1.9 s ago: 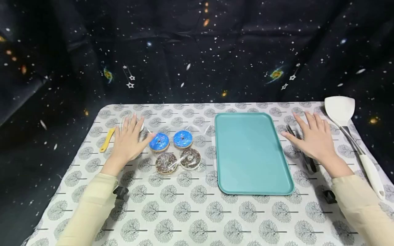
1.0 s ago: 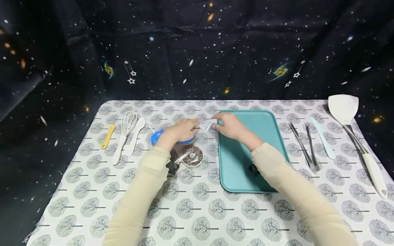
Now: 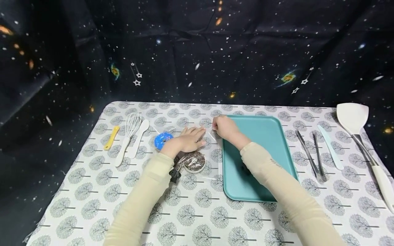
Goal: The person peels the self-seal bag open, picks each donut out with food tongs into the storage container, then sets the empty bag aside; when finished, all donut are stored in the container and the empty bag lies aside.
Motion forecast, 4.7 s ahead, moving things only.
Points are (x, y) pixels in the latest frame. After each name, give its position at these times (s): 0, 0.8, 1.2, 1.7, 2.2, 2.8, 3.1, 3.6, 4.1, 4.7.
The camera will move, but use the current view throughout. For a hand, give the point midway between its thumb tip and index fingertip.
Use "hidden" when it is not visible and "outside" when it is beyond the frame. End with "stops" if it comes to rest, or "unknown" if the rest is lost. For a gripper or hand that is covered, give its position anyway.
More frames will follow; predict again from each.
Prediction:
right hand: (212, 127) (207, 130) (209, 131) (207, 127) (207, 127) (216, 124) (210, 124) (210, 132) (210, 133) (210, 138)

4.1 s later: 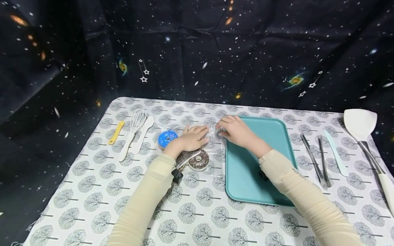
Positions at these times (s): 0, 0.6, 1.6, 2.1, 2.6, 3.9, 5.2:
right hand: (215, 132) (214, 137) (216, 145) (213, 147) (215, 154) (225, 169) (247, 165)

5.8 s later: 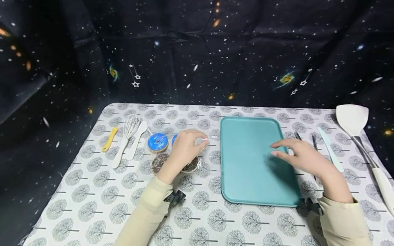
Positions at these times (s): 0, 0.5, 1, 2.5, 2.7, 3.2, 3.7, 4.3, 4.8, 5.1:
metal food tongs: (311, 158) (313, 159) hidden (226, 160) (218, 161) (211, 164) (209, 165) (210, 167) (220, 167) (233, 169)
chocolate sprinkle donut with white base: (189, 164) (189, 164) (189, 164) (189, 164) (189, 164) (180, 168) (180, 167) (180, 166) (190, 166) (202, 165)
right hand: (268, 148) (309, 156) unknown

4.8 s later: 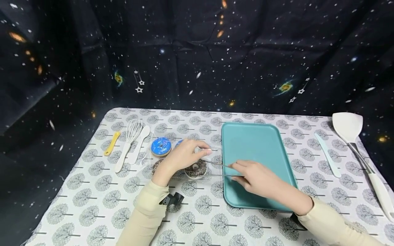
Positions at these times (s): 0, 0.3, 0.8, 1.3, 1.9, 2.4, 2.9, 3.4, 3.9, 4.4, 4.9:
metal food tongs: (223, 170) (236, 172) (261, 158) (264, 143) (259, 143) (260, 144) (260, 143) (260, 143) (263, 145) (247, 160) (225, 156)
chocolate sprinkle donut with white base: (195, 169) (207, 167) (234, 146) (241, 133) (237, 133) stops
right hand: (227, 172) (240, 174) (266, 161) (267, 147) (261, 147) (261, 147) (261, 144) (261, 144) (264, 150) (248, 162) (222, 158)

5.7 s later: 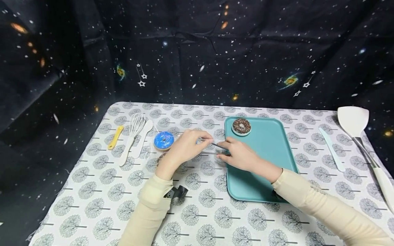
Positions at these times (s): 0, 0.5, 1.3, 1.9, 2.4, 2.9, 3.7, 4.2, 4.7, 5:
metal food tongs: (215, 149) (212, 149) (233, 158) (261, 160) (288, 147) (294, 144) (295, 144) (295, 149) (255, 158) (238, 158)
blue frosted donut: hidden hidden (207, 151) (234, 148) (262, 130) (272, 127) stops
right hand: (214, 150) (213, 151) (235, 159) (266, 163) (289, 152) (296, 147) (297, 148) (292, 153) (259, 161) (241, 160)

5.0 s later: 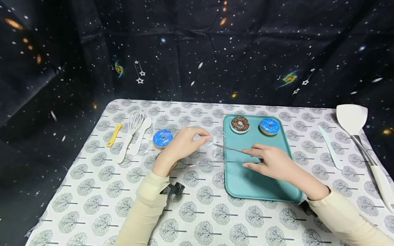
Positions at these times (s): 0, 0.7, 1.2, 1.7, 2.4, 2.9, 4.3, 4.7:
metal food tongs: (236, 156) (204, 156) (197, 154) (197, 154) (192, 155) (203, 153) (274, 165) (281, 168)
right hand: (239, 157) (207, 156) (202, 157) (201, 153) (196, 155) (206, 153) (279, 166) (285, 169)

